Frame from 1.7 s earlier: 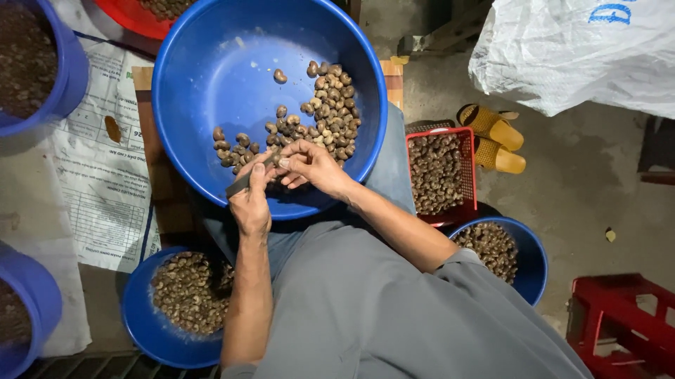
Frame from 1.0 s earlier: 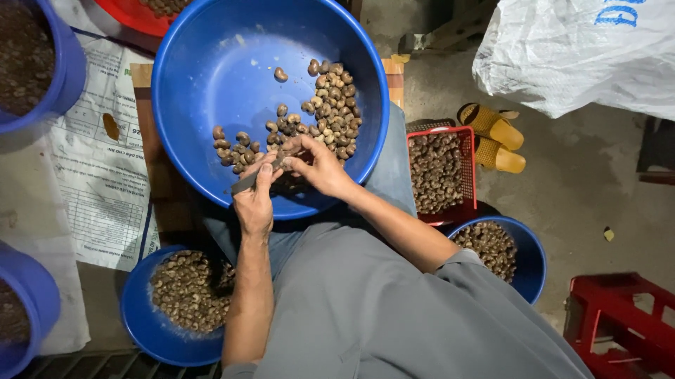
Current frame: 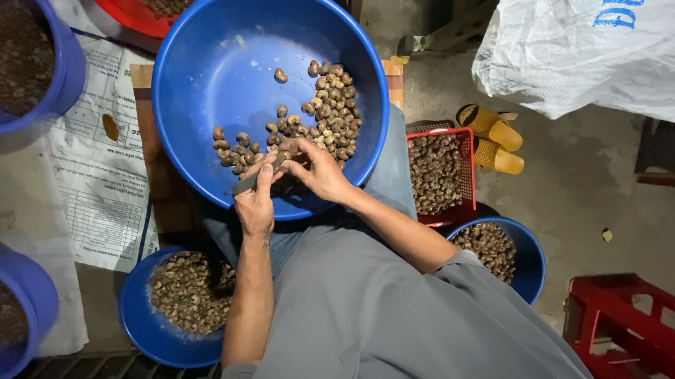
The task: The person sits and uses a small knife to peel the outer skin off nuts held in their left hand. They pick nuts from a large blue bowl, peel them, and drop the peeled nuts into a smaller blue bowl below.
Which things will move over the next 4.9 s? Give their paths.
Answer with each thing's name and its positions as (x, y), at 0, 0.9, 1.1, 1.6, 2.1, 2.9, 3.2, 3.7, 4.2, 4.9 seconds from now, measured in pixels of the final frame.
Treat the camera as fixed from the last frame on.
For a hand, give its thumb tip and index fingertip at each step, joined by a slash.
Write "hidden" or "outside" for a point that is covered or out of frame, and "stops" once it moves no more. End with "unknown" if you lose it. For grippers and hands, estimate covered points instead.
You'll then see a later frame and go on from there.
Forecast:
small flat metal knife: (256, 177) (256, 179) (254, 180) (253, 179) (261, 174) (238, 179) (244, 179) (250, 176) stops
left hand: (265, 167)/(271, 156) (266, 166)/(272, 155) (264, 166)/(270, 155) (263, 167)/(270, 158) (270, 165)/(278, 156) (247, 169)/(252, 156) (253, 168)/(259, 157) (255, 166)/(263, 156) (266, 166)/(271, 156) (262, 167)/(268, 157)
right hand: (285, 164)/(286, 149) (288, 163)/(293, 155) (290, 162)/(294, 154) (296, 161)/(300, 148) (448, 148)/(449, 149) (299, 126)/(286, 115) (293, 125)/(287, 120) (288, 135)/(289, 131) (286, 168)/(282, 162) (289, 165)/(285, 152)

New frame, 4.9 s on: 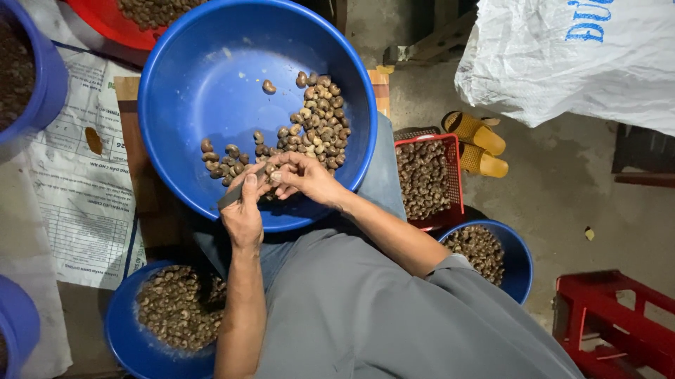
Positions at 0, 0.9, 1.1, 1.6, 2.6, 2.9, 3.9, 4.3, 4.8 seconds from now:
right hand: (277, 174)/(273, 161) (276, 169)/(272, 158) (275, 170)/(271, 159) (280, 165)/(272, 159) (279, 169)/(271, 160) (276, 177)/(274, 154) (279, 178)/(280, 167) (360, 143)/(359, 136) (444, 169)/(442, 171)

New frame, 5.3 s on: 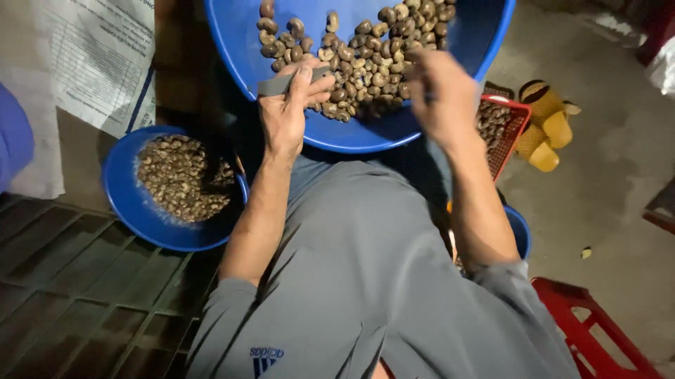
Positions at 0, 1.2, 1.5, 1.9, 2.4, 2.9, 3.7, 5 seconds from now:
small flat metal knife: (292, 81) (311, 93) (307, 94) (306, 95) (310, 94) (307, 93) (310, 92) (305, 92)
left hand: (305, 74)/(315, 63) (331, 82)/(342, 68) (325, 80)/(337, 69) (327, 82)/(336, 72) (327, 84)/(337, 75) (326, 83)/(337, 75) (329, 81)/(339, 76) (320, 81)/(329, 73)
right hand: (417, 78)/(416, 54) (349, 86)/(351, 60) (350, 88)/(349, 63) (344, 92)/(348, 69) (345, 95)/(356, 73) (350, 93)/(358, 71) (514, 120)/(512, 122) (393, 62)/(390, 30)

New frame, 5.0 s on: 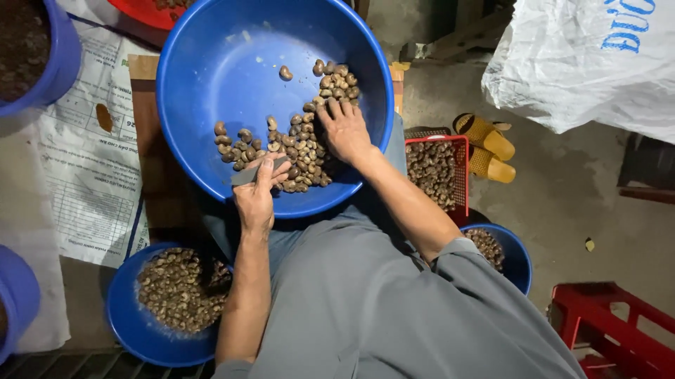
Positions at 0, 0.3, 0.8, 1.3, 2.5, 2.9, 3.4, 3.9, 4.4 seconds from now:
right hand: (331, 129)/(322, 108) (322, 123)/(317, 115) (314, 126)/(311, 121) (317, 134)/(314, 124) (296, 152)/(292, 147) (293, 161)/(291, 148) stops

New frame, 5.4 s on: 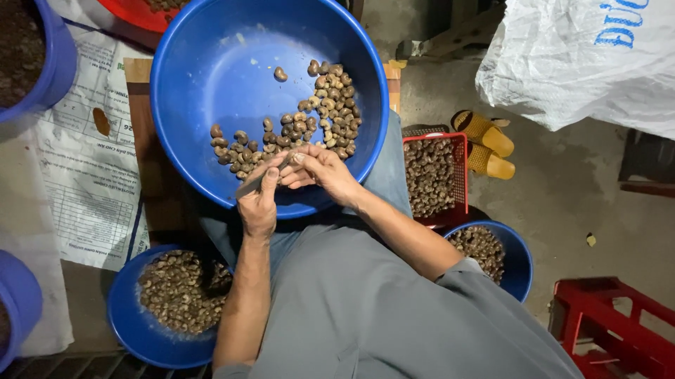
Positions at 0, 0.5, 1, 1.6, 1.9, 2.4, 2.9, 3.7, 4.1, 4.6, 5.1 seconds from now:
left hand: (272, 167)/(278, 156) (265, 165)/(273, 157) (262, 159)/(269, 150) (268, 159)/(272, 149) (264, 157)/(271, 148) (264, 159)/(271, 147) (268, 162)/(273, 150) stops
right hand: (299, 157)/(289, 155) (428, 126)/(430, 124) (440, 152)/(444, 151) (314, 104)/(305, 95) (310, 122)/(307, 116) (290, 156)/(286, 138) (287, 161)/(290, 147) (288, 166)/(293, 154) (289, 166)/(288, 152) (292, 160)/(285, 149) (293, 160)/(287, 147)

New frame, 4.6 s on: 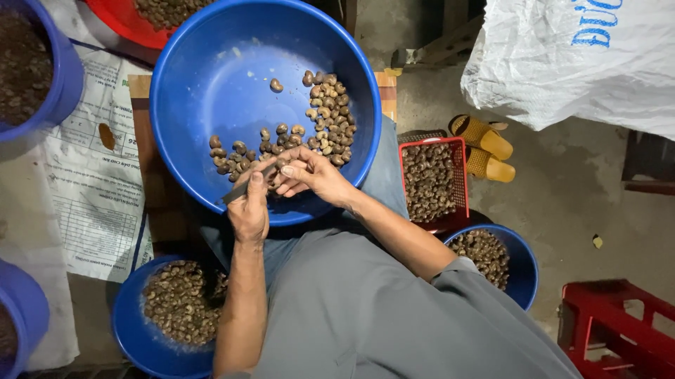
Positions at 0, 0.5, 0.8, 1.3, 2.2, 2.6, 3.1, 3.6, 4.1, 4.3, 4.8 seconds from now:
left hand: (259, 174)/(267, 161) (261, 173)/(269, 159) (260, 174)/(267, 161) (262, 172)/(268, 159) (258, 165)/(265, 159) (254, 167)/(261, 155) (251, 166)/(259, 159) (272, 169)/(279, 160) stops
right hand: (287, 169)/(280, 158) (288, 169)/(282, 157) (286, 171)/(281, 156) (288, 172)/(283, 156) (452, 158)/(460, 154) (356, 133)/(349, 120) (310, 149)/(297, 137) (290, 170)/(288, 152) (289, 178)/(288, 158) stops

